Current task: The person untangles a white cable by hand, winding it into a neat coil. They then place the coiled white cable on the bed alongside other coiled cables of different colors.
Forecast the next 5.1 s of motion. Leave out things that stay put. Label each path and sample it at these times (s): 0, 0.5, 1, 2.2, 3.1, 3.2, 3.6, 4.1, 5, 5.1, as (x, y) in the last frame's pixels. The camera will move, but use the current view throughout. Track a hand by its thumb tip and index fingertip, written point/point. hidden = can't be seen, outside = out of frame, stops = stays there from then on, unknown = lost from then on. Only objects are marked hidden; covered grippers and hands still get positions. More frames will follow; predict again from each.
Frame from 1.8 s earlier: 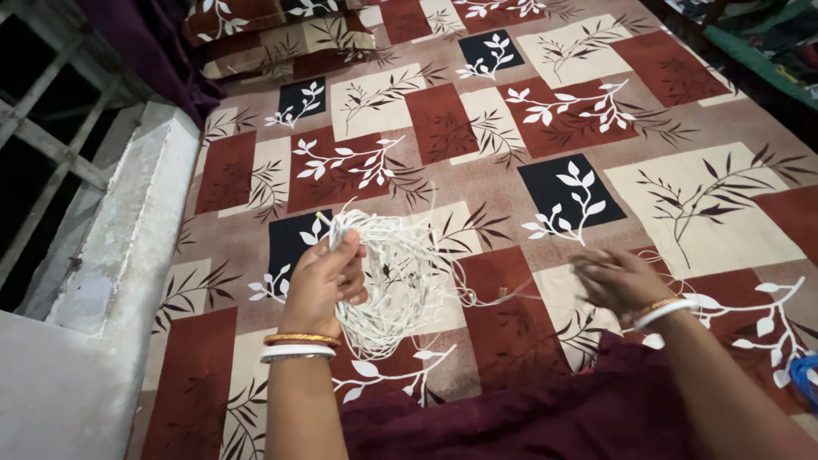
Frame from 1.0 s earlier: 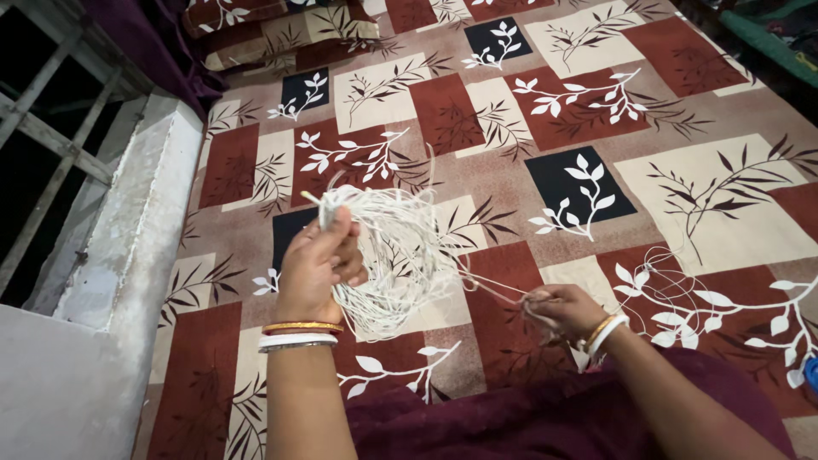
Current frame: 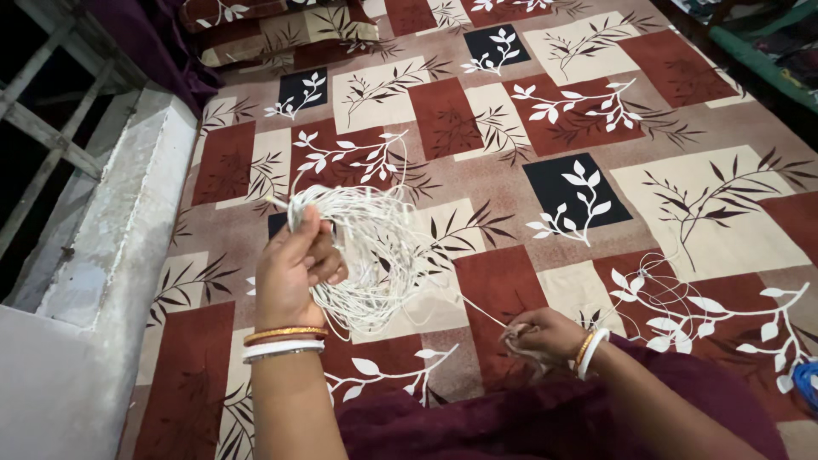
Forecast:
white cable coil: (358, 256) (379, 291) (428, 304) (338, 318) (361, 329) (383, 325) (413, 311) (385, 302) (417, 314) (417, 313)
small beige cloth strip: (527, 350) hidden hidden hidden hidden hidden hidden hidden (490, 287) (485, 289)
left hand: (308, 208)/(323, 242) (356, 270)/(367, 289) (443, 293)/(458, 308) (319, 293)/(326, 304) (345, 297)/(335, 305) (367, 291)/(370, 311) (417, 288)/(425, 297) (401, 286)/(404, 292) (418, 295)/(420, 308) (419, 297)/(422, 307)
right hand: (517, 344)/(504, 336) (537, 339)/(532, 327) (458, 342)/(455, 333) (534, 338)/(525, 335) (632, 311)/(631, 300) (605, 316)/(602, 306) (443, 314)/(438, 283) (514, 310)/(510, 307) (481, 262)/(473, 259) (472, 261)/(464, 259)

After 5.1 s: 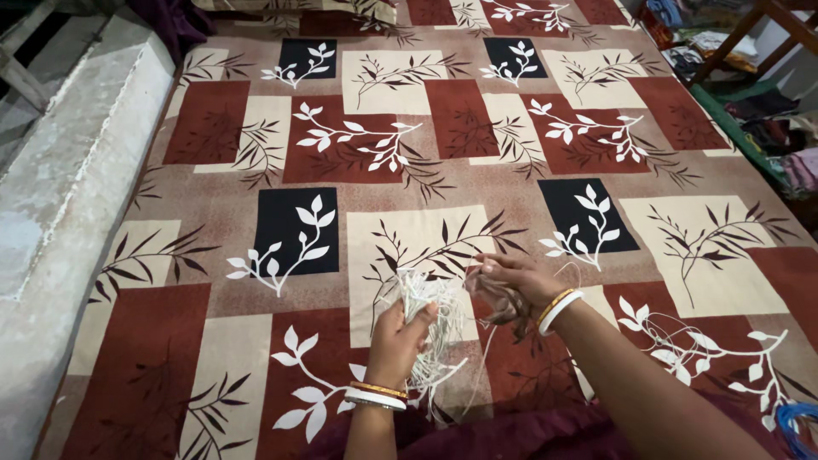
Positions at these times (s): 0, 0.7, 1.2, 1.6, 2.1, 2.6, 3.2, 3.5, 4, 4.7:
white cable coil: (427, 319) (436, 328) (367, 317) (357, 311) (402, 270) (387, 268) (423, 261) (478, 244) (481, 235) (469, 249)
small beige cloth strip: (498, 299) (492, 346) (482, 353) (473, 359) (463, 367) (503, 366) (550, 365) (585, 365) (522, 398) (510, 365)
left hand: (435, 304)/(435, 315) (433, 303)/(432, 317) (364, 289)/(368, 304) (343, 282)/(349, 300) (386, 231)/(394, 262) (371, 224)/(373, 252) (431, 215)/(429, 242) (478, 192)/(476, 222) (474, 194)/(481, 220) (462, 212)/(471, 235)
right hand: (489, 269)/(476, 265) (474, 331)/(464, 310) (579, 326)/(575, 322) (576, 310)/(580, 291) (440, 350)/(428, 339) (567, 304)/(555, 301) (602, 302)/(601, 285) (579, 322)/(555, 308) (499, 359)/(488, 355) (495, 335)/(485, 298)

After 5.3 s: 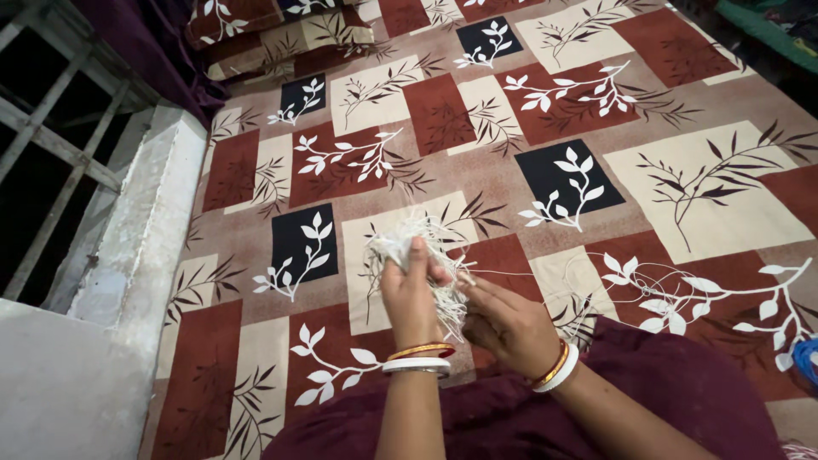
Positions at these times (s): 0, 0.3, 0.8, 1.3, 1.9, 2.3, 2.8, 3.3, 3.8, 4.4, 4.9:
white cable coil: (422, 279) (419, 275) (431, 276) (454, 270) (401, 245) (375, 243) (405, 254) (407, 247) (429, 245) (354, 235) (416, 242)
small beige cloth strip: (508, 330) (516, 322) (529, 306) (509, 296) (521, 341) (574, 335) (584, 292) (515, 328) (508, 314) (583, 315) (489, 315)
left hand: (414, 239)/(426, 252) (454, 249)/(452, 255) (421, 236)/(428, 259) (445, 222)/(449, 249) (356, 181)/(374, 211) (322, 190)/(338, 219) (375, 198)/(387, 228) (364, 187)/(381, 216) (397, 187)/(413, 218) (289, 183)/(316, 209) (377, 182)/(396, 213)
right hand: (468, 323)/(461, 283) (467, 330)/(460, 303) (541, 269)/(533, 262) (507, 269)/(479, 254) (497, 325)/(493, 333) (551, 308)/(543, 312) (590, 303)/(565, 267) (509, 328)/(491, 321) (500, 308)/(492, 283) (584, 310)/(574, 294) (480, 321)/(460, 298)

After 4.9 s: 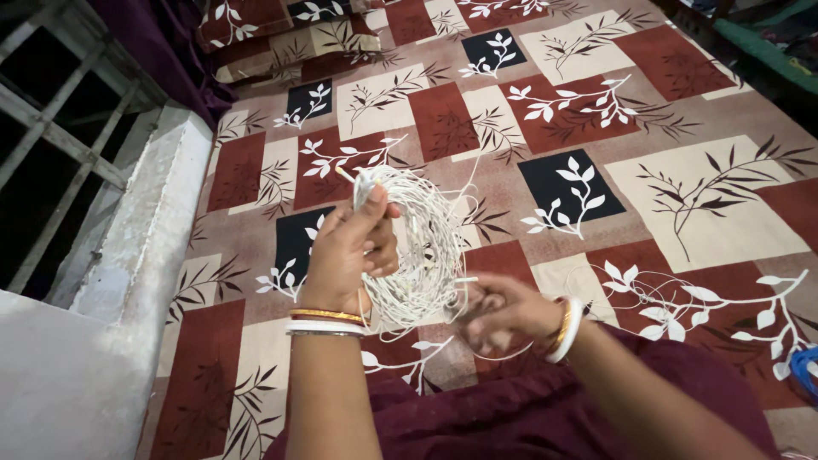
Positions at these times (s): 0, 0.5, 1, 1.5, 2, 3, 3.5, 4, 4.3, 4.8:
white cable coil: (412, 249) (380, 260) (366, 261) (390, 256) (380, 254) (433, 290) (442, 296) (436, 289) (419, 278) (424, 269)
small beige cloth strip: (483, 322) (520, 340) (556, 337) (566, 310) (522, 346) hidden hidden (513, 304) (514, 272) (504, 346)
left hand: (374, 189)/(392, 220) (333, 205)/(352, 236) (311, 209)/(331, 235) (344, 197)/(365, 226) (328, 198)/(352, 227) (443, 257)/(447, 281) (452, 259)/(467, 273) (439, 253)/(439, 270) (414, 239)/(415, 256) (418, 226)/(421, 240)
right hand: (474, 328)/(454, 305) (513, 322)/(506, 324) (546, 316)/(544, 319) (561, 295)/(548, 264) (499, 314)/(492, 324) (455, 311)/(448, 287) (458, 288)/(458, 269) (481, 284)/(472, 282) (513, 240)/(496, 235) (476, 330)/(459, 313)

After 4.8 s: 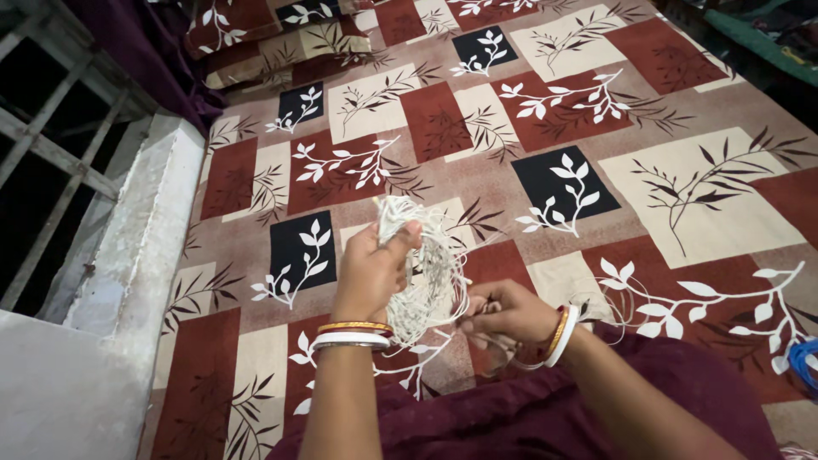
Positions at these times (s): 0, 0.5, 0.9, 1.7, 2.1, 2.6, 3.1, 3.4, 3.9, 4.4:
white cable coil: (419, 268) (362, 256) (302, 245) (333, 268) (420, 308) (423, 312) (409, 275) (333, 219) (330, 195) (271, 192)
small beige cloth strip: (501, 345) (504, 333) hidden hidden hidden hidden hidden (528, 316) hidden hidden
left hand: (412, 225)/(416, 240) (337, 206)/(342, 233) (250, 204)/(269, 231) (311, 231)/(318, 249) (423, 261)/(434, 274) (434, 292)/(438, 301) (380, 225)/(386, 247) (279, 167)/(293, 187) (274, 137)/(288, 159) (198, 134)/(210, 155)
right hand: (472, 329)/(456, 312) (486, 318)/(484, 313) (511, 331)/(506, 328) (538, 318)/(516, 305) (468, 290)/(452, 275) (501, 237)/(499, 230) (516, 270)/(510, 264) (528, 301)/(526, 296) (538, 310)/(535, 299) (573, 305)/(565, 294)

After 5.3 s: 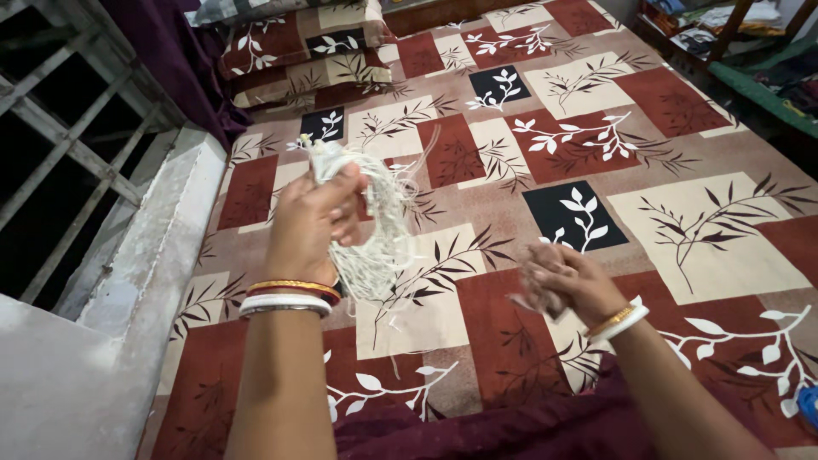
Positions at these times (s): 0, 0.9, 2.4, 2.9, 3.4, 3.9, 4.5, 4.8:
white cable coil: (366, 220) (318, 202) (287, 239) (278, 244) (203, 248) (198, 262) (329, 251) (364, 242)
small beige cloth strip: (539, 294) (536, 335) (584, 320) (612, 331) hidden hidden (520, 310) (453, 349)
left hand: (353, 167)/(357, 186) (258, 132)/(275, 159) (224, 185)/(237, 201) (202, 195)/(215, 212) (97, 215)/(118, 230) (117, 228)/(133, 242) (307, 197)/(312, 215) (323, 185)/(335, 206)
right hand: (542, 275)/(531, 252) (527, 310)/(520, 310) (574, 321)/(569, 315) (607, 300)/(598, 296) (632, 316)/(625, 316) (686, 304)/(676, 305) (512, 302)/(492, 258) (427, 333)/(414, 327)

